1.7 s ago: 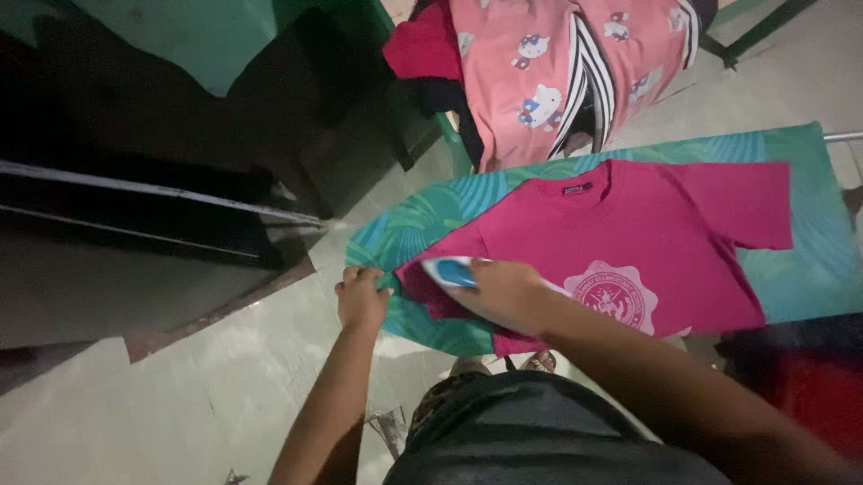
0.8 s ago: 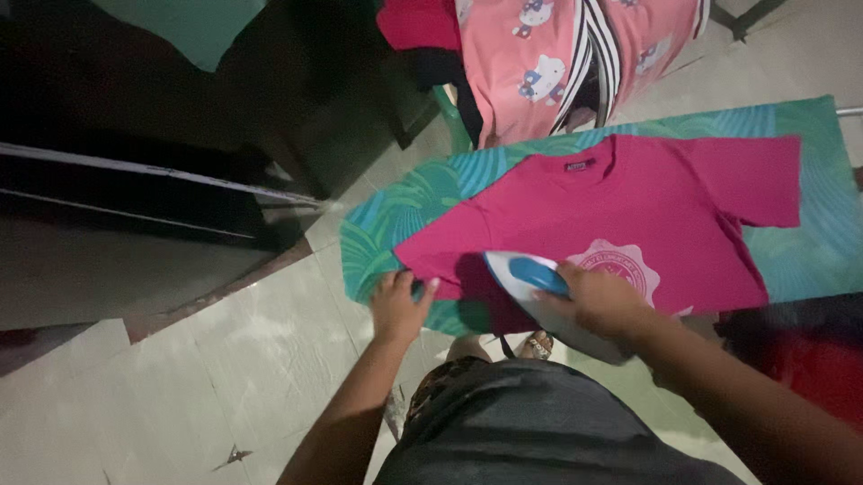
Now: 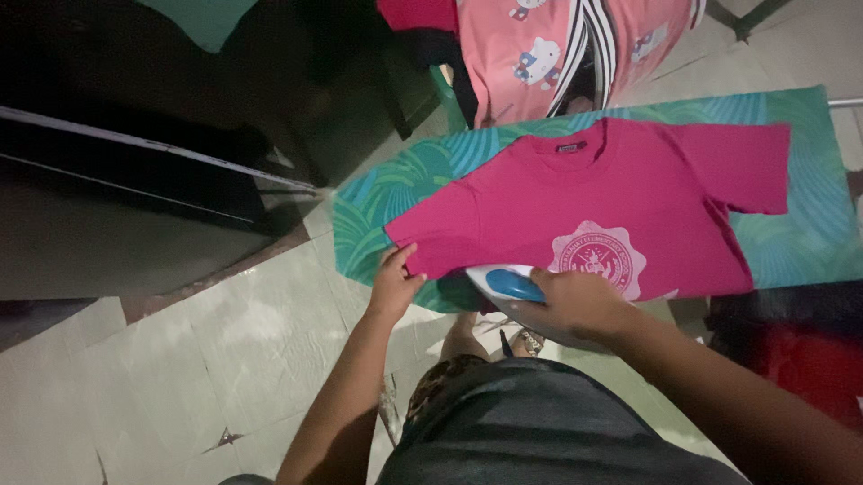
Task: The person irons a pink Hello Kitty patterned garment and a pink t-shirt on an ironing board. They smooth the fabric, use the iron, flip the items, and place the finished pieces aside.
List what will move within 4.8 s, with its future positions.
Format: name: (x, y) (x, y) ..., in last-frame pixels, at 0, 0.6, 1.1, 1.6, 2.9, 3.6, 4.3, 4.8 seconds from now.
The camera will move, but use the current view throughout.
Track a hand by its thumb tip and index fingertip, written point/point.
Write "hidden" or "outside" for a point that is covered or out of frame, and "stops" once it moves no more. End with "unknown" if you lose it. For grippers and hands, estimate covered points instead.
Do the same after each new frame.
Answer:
white and blue clothes iron: (535, 299) (533, 297) (526, 297) (544, 286) (543, 329) (508, 318) (694, 330) (711, 320)
pink t-shirt with white seal logo: (593, 220) (624, 226) (616, 226) (604, 222) (601, 231) (592, 231) (607, 245) (607, 245)
left hand: (425, 275)/(417, 243) (405, 266)/(407, 249) (411, 247)/(399, 252) (408, 229)/(396, 231) (431, 219)/(421, 216) (420, 225)/(406, 220) (478, 276)/(469, 247) (498, 284)/(485, 254)
right hand: (513, 307)/(536, 281) (504, 305)/(524, 282) (507, 304)/(525, 285) (529, 286)/(549, 279) (517, 341)/(538, 318) (480, 340)/(496, 313) (678, 309)/(707, 308) (698, 298)/(719, 300)

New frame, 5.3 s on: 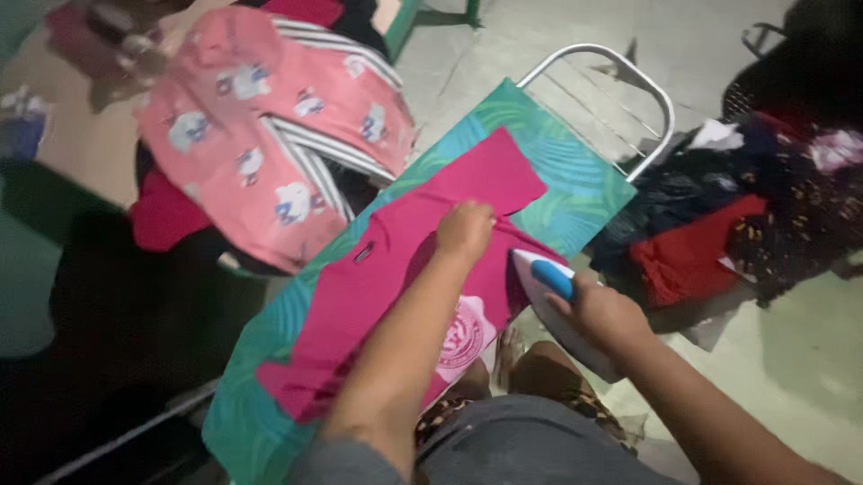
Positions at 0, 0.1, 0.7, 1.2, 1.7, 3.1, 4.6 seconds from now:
white and blue clothes iron: (564, 304) (556, 296) (553, 242) (634, 153) (622, 111) (589, 97) (589, 97)
pink t-shirt with white seal logo: (411, 290) (407, 283) (412, 278) (424, 285) (424, 285) (452, 236) (458, 254)
left hand: (492, 220)/(486, 217) (503, 207)/(495, 204) (475, 204)/(476, 196) (381, 261)/(385, 247) (337, 341)/(308, 328) (329, 263)/(306, 270) (362, 311)/(362, 322)
right hand: (552, 298)/(579, 288) (546, 295)/(572, 289) (531, 248)/(558, 243) (615, 152)/(648, 141) (605, 111)/(618, 97) (501, 125)/(511, 110) (552, 191)/(555, 188)

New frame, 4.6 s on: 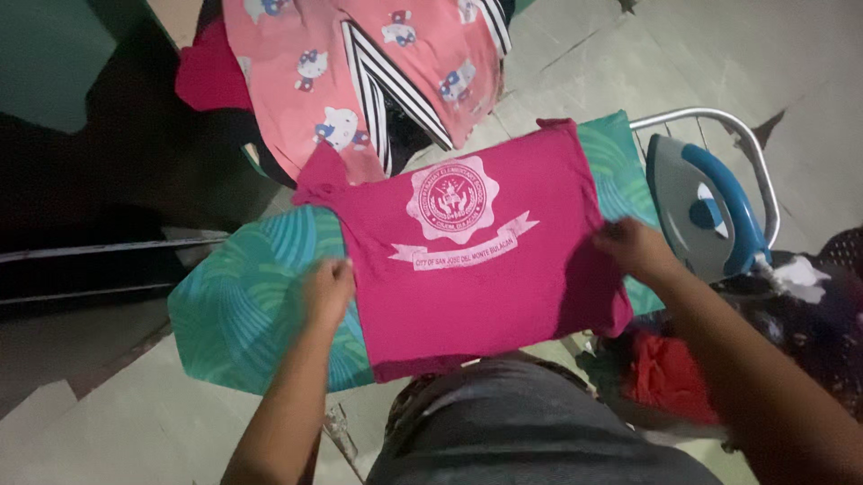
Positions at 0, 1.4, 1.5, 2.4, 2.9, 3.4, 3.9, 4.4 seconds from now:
white and blue clothes iron: (704, 209) (698, 238) (625, 280) (337, 314) (397, 380) (429, 350) (563, 315) (570, 261)
left hand: (353, 261)/(349, 271) (370, 313)/(361, 309) (370, 318)/(359, 305) (365, 330)/(361, 318) (373, 332)/(370, 320) (355, 291)/(347, 267) (370, 295)/(370, 250) (371, 294)/(369, 250)
right hand: (597, 241)/(601, 239) (690, 229)/(712, 201) (635, 266)/(646, 231) (376, 285)/(384, 262) (443, 364)/(443, 332) (457, 333)/(463, 315) (574, 308)/(602, 292) (571, 250)/(603, 248)

